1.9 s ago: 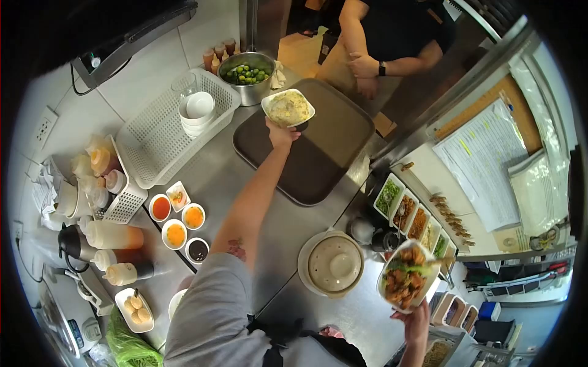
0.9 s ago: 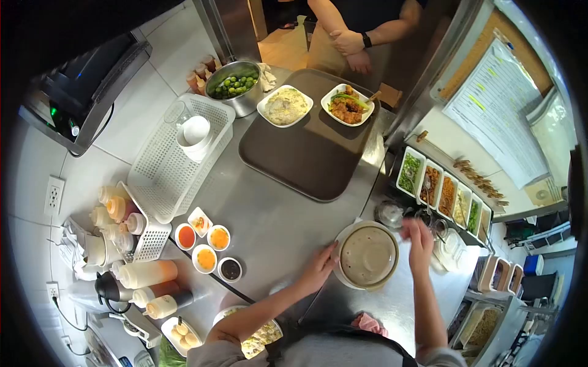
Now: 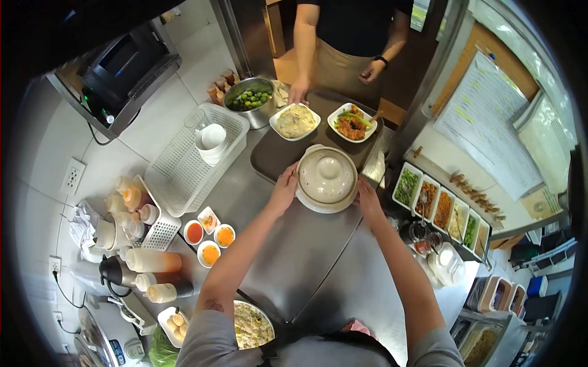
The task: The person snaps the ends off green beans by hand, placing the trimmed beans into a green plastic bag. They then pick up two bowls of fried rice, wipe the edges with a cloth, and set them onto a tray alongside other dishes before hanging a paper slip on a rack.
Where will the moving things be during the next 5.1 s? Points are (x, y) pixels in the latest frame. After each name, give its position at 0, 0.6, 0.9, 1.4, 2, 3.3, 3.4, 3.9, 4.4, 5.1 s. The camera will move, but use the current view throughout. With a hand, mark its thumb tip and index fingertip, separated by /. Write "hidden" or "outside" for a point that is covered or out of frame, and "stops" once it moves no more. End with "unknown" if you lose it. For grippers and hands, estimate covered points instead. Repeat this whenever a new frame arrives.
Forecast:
lidded clay pot on a white plate: (326, 178) (306, 177) stops
long paper order slip: hidden hidden hidden (355, 298) (355, 303) (354, 301) (354, 300) (341, 290) hidden hidden
left hand: (297, 173)/(300, 165) (235, 135)/(236, 137) unknown
right hand: (358, 180)/(355, 177) (361, 268)/(361, 268) (371, 325)/(374, 320) (387, 314)/(390, 309) (364, 313)/(365, 310) (352, 308)/(352, 306) (352, 308)/(350, 307) (394, 317)/(398, 311) (395, 328)/(398, 321) (399, 329)/(409, 319)

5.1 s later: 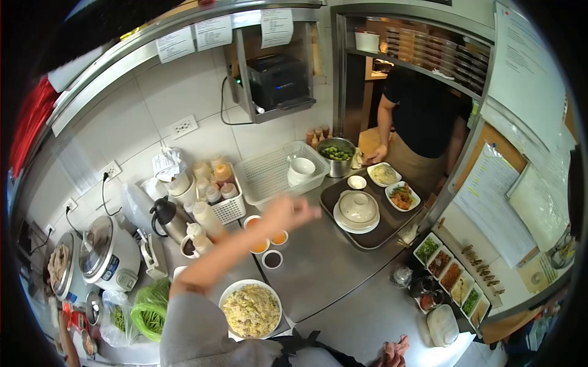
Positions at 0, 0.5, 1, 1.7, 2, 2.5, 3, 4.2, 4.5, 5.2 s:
large round bowl of fried rice: (251, 310) (251, 310) (251, 311) (280, 314) (327, 321) (357, 333) (374, 336) stops
pink cloth: (395, 351) (394, 348) outside outside outside (400, 335) (378, 289) outside outside outside
left hand: (316, 210)/(301, 219) (283, 347)/(280, 353) (239, 337)/(229, 328) (260, 331)/(260, 319) (300, 326)/(303, 317) (334, 317)/(344, 304) (360, 296)/(362, 294) (364, 366)/outside (319, 354)/(314, 364) (324, 340)/(324, 339)
right hand: (386, 357)/(398, 350) (392, 352)/(402, 347) outside outside (417, 364)/(423, 365) (415, 328)/(418, 326) (366, 289)/(363, 291) outside outside (408, 362)/(410, 357)

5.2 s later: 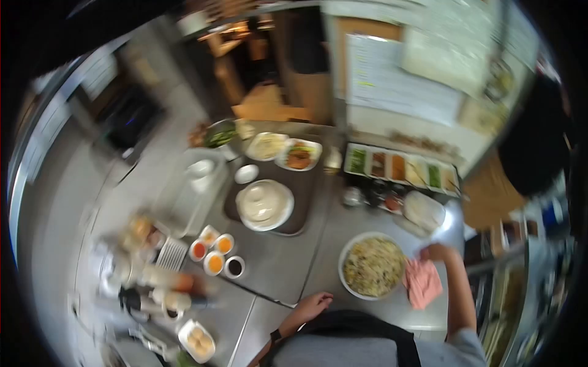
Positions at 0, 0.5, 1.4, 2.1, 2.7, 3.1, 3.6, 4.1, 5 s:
short paper order slip: (54, 124) (54, 124) hidden hidden hidden (51, 119) (67, 100) (81, 86) (81, 86)
short paper order slip: hidden (33, 156) (33, 156) (33, 156) (33, 156) (33, 156) (33, 156) (41, 142) (55, 120)
wooden clothespin: hidden (407, 137) (391, 229) (386, 234) stops
left hand: (331, 300)/(331, 298) (319, 292)/(319, 287) (285, 261)/(288, 250) (284, 286)/(288, 278) (241, 259)/(242, 257) (61, 130)/(45, 115) unknown
right hand: (420, 262)/(419, 257) (408, 137)/(408, 132) (397, 226)/(397, 222) (376, 282)/(383, 265) (411, 269)/(412, 265) (418, 273)/(416, 265) unknown

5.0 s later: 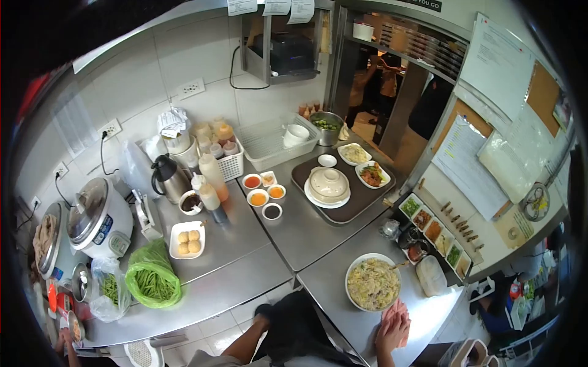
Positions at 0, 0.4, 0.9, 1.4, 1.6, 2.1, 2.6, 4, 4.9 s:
green bean: hidden hidden hidden hidden hidden hidden hidden (177, 295) (142, 302)
left hand: (270, 314)/(268, 316) (262, 322)/(262, 326) (260, 325)/(260, 329) (263, 335)/(264, 340) (255, 329)/(254, 328) (257, 315)/(259, 313) (157, 289)/(154, 286) (178, 301)/(177, 300) (146, 304)/(146, 305)
right hand: (389, 322)/(398, 315) (388, 322)/(398, 315) (388, 322)/(398, 315) (389, 320)/(397, 314) (393, 321)/(397, 318) (389, 313)/(397, 313) (156, 299)/(151, 294) (174, 280)/(177, 284) (135, 297)/(137, 296)

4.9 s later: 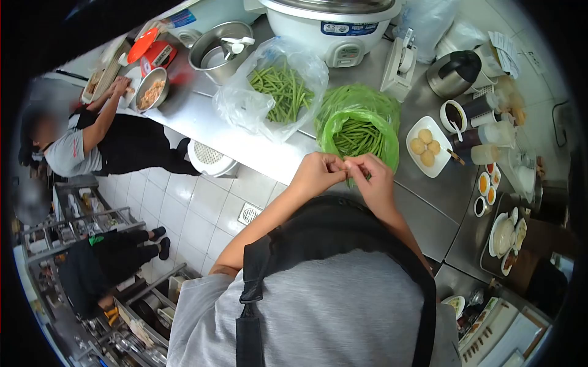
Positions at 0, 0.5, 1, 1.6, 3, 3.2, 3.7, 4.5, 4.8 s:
green bean: (347, 172) (340, 146) (350, 155) hidden hidden hidden hidden hidden hidden
green bean: hidden hidden hidden hidden (325, 156) (333, 161) (350, 171) (353, 187) (347, 144)
left hand: (347, 174)/(341, 172) (337, 149)/(337, 147) (341, 153)/(343, 152) (364, 149)/(356, 144) (314, 158)/(316, 150) (320, 172)/(326, 167) (349, 165)/(350, 163) (367, 169)/(374, 164) (355, 142)/(356, 136)
right hand: (352, 164)/(353, 163) (356, 164)/(346, 167) (366, 159)/(361, 172) (382, 174)/(373, 169) (354, 169)/(358, 175) (367, 157)/(366, 161) (359, 173)/(348, 181) (379, 156)/(375, 160) (375, 159)/(376, 167)

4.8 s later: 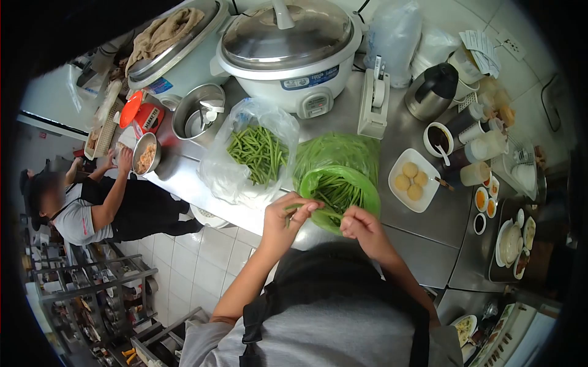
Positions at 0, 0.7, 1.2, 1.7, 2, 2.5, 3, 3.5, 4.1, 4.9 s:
green bean: hidden hidden hidden (345, 211) (341, 219) (336, 215) (252, 151) hidden hidden hidden
left hand: (320, 209)/(321, 202) (234, 166)/(223, 162) (328, 218)/(332, 209) (339, 217)/(337, 211) (343, 221)/(339, 217) (337, 202)/(330, 204) (265, 156)/(256, 151) (318, 205)/(322, 196) (329, 219)/(333, 214) (326, 208)/(324, 205)
right hand: (345, 219)/(348, 225) (352, 211)/(347, 213) (340, 216)/(345, 213) (358, 211)/(355, 219) (375, 202)/(365, 207) (337, 226)/(331, 230) (348, 209)/(344, 207) (341, 209)/(343, 205) (338, 224)/(340, 230) (341, 221)/(335, 232)

